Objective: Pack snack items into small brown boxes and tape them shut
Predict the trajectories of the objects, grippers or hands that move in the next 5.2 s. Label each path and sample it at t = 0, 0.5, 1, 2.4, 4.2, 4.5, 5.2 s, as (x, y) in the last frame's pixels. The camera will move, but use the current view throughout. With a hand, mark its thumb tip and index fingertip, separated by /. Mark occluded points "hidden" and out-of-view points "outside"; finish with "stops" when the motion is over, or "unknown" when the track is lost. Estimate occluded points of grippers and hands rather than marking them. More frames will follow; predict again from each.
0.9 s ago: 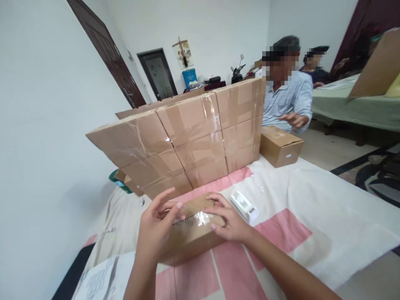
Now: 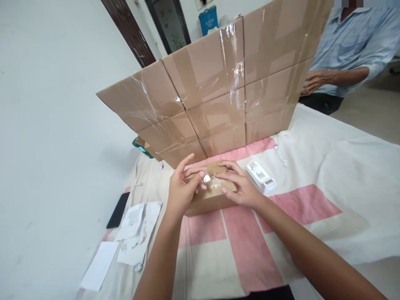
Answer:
white printed sticker sheet: (131, 221) (131, 221) (131, 221) (131, 221) (131, 221) (128, 220) (156, 211)
small white sticker piece: (207, 178) (209, 174) (213, 173) (217, 174) (160, 191) hidden hidden
left hand: (207, 172)/(193, 155) (214, 172)/(205, 159) (218, 173)/(210, 161) (223, 175)/(214, 159) (161, 185)/(164, 182) (135, 223)/(134, 221) (141, 232)/(153, 224)
right hand: (220, 189)/(214, 177) (220, 193)/(219, 168) (221, 191)/(221, 174) (221, 190)/(218, 175) (223, 183)/(219, 169) (210, 232)/(211, 235) (164, 215)/(165, 220)

